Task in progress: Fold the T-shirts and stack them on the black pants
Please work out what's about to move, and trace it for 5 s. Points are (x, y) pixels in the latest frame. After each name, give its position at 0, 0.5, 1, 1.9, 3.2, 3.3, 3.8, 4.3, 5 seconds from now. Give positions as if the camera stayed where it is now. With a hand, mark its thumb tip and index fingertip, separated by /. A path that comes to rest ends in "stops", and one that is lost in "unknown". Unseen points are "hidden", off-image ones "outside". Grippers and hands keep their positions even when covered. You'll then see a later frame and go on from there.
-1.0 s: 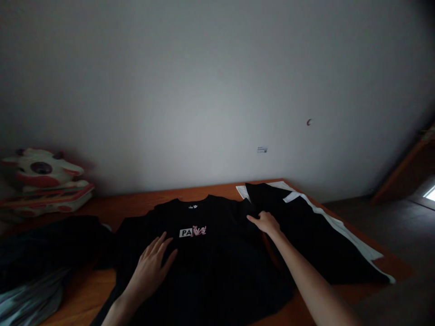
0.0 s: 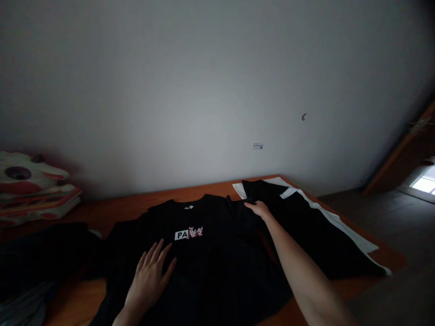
left hand: (171, 262)/(170, 244) (172, 262)/(170, 245) (173, 264)/(170, 245) (171, 259)/(169, 246) (119, 215)/(122, 212) (117, 216)/(118, 212) (158, 252)/(161, 240) (124, 272)/(130, 261) (134, 270)/(136, 259)
right hand: (245, 204)/(249, 208) (246, 191)/(246, 188) (254, 205)/(261, 200) (189, 231)/(192, 219) (191, 231)/(194, 220) (191, 231)/(194, 220) (191, 231)/(194, 219) (191, 231)/(195, 220) (168, 233)/(168, 232)

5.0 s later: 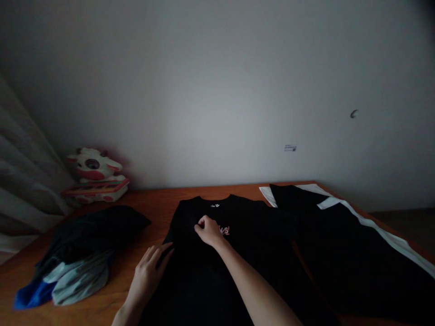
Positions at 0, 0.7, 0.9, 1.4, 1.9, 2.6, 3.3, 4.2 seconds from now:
left hand: (171, 254)/(173, 244) (168, 259)/(168, 245) (167, 266)/(157, 261) (157, 289)/(147, 308) (166, 267)/(174, 252) (193, 215)/(191, 207) (198, 214)/(188, 205) (210, 235)/(211, 225)
right hand: (197, 226)/(198, 225) (208, 226)/(210, 218) (208, 242)/(214, 243) (214, 278)/(228, 285) (210, 254)/(214, 234) (208, 251)/(211, 231) (208, 249)/(211, 231) (215, 241)/(217, 225)

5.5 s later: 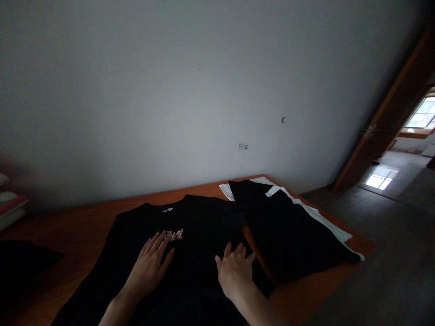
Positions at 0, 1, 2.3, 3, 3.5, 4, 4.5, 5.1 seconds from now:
left hand: (171, 252)/(171, 235) (171, 251)/(171, 237) (185, 217)/(186, 214) (184, 226)/(187, 224) (191, 225)/(192, 225) (189, 218)/(186, 217) (184, 217)/(180, 217) (185, 222)/(185, 219)
right hand: (220, 255)/(227, 246) (220, 236)/(212, 219) (235, 233)/(220, 224) (238, 235)/(231, 231) (236, 232)/(232, 231) (235, 235)/(226, 229) (227, 240)/(222, 232) (215, 256)/(221, 247)

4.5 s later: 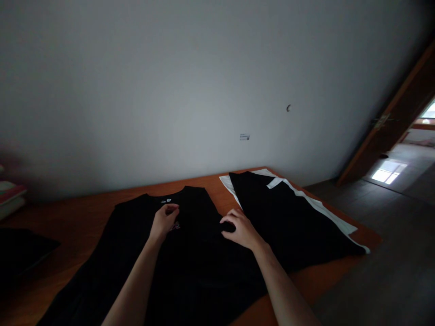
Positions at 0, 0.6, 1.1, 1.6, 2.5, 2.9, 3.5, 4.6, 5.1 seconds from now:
left hand: (182, 208)/(178, 208) (183, 213)/(182, 210) (179, 214)/(181, 211) (200, 217)/(204, 211) (209, 200)/(201, 194) (208, 210)/(203, 201) (196, 211)/(195, 202) (145, 248)/(144, 234) (140, 241)/(141, 237)
right hand: (225, 231)/(220, 223) (212, 246)/(218, 238) (215, 243)/(221, 245) (213, 235)/(211, 224) (209, 238)/(210, 220) (210, 239)/(210, 221) (210, 237)/(211, 222) (190, 233)/(192, 217) (195, 222)/(194, 216)

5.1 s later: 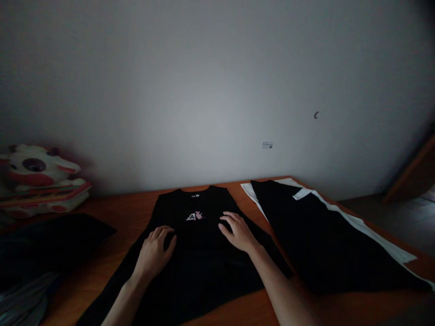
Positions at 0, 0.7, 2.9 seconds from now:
black T-shirt with pink and white chest print: (194, 245) (195, 247) (194, 265)
left hand: (174, 236)/(173, 232) (169, 236)/(162, 248) unknown
right hand: (221, 225)/(219, 219) (224, 230)/(228, 242) (271, 261)/(267, 252)

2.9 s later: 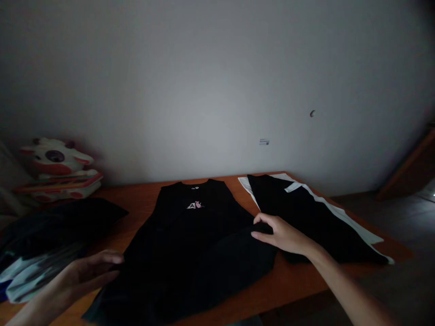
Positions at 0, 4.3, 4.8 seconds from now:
black T-shirt with pink and white chest print: (194, 240) (198, 262) (196, 260)
right hand: (255, 235)/(253, 230) (268, 244)/(270, 245) (260, 214)/(253, 209)

